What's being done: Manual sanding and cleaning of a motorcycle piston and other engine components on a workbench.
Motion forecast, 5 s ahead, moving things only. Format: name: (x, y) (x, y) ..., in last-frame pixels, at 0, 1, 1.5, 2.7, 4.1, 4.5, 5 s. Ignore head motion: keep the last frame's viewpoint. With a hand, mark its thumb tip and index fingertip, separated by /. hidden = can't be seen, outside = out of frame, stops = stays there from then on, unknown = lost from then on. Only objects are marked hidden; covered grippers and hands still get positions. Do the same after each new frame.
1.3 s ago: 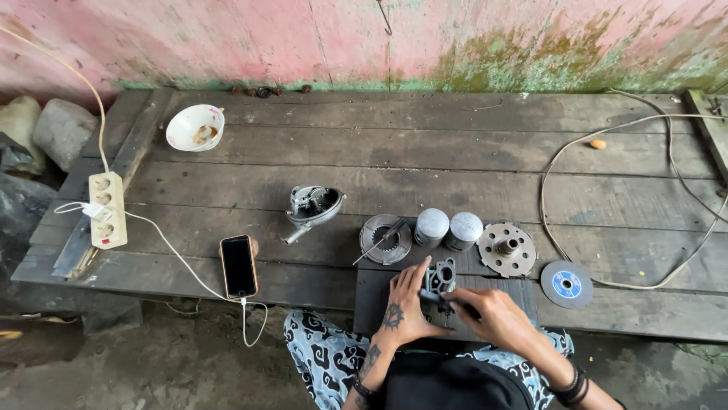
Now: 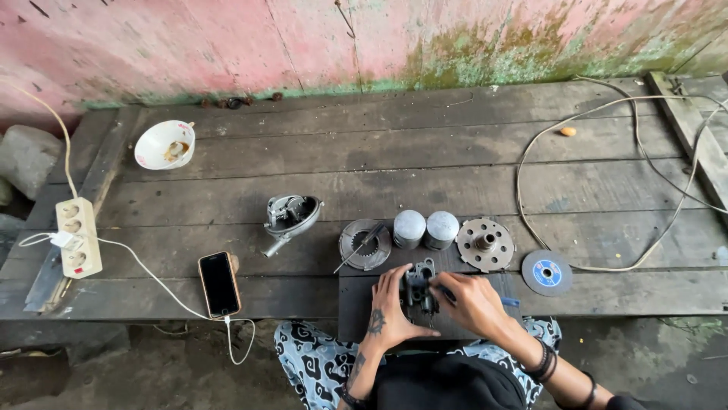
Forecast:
small dark sanding tool: (445, 293) (445, 283) (455, 282) (451, 282) (453, 289) (449, 293) (453, 281)
left hand: (440, 334)/(411, 266) (442, 324)/(407, 260) (429, 328)/(392, 260) (239, 317)/(223, 312) (429, 307)/(401, 263) (429, 311)/(405, 265) (427, 313)/(404, 268)
right hand: (438, 294)/(437, 284) (445, 291)/(445, 283) (448, 287)/(444, 277) (441, 282)/(440, 273) (442, 290)/(443, 281) (441, 292)/(439, 284) (441, 285)/(440, 267)

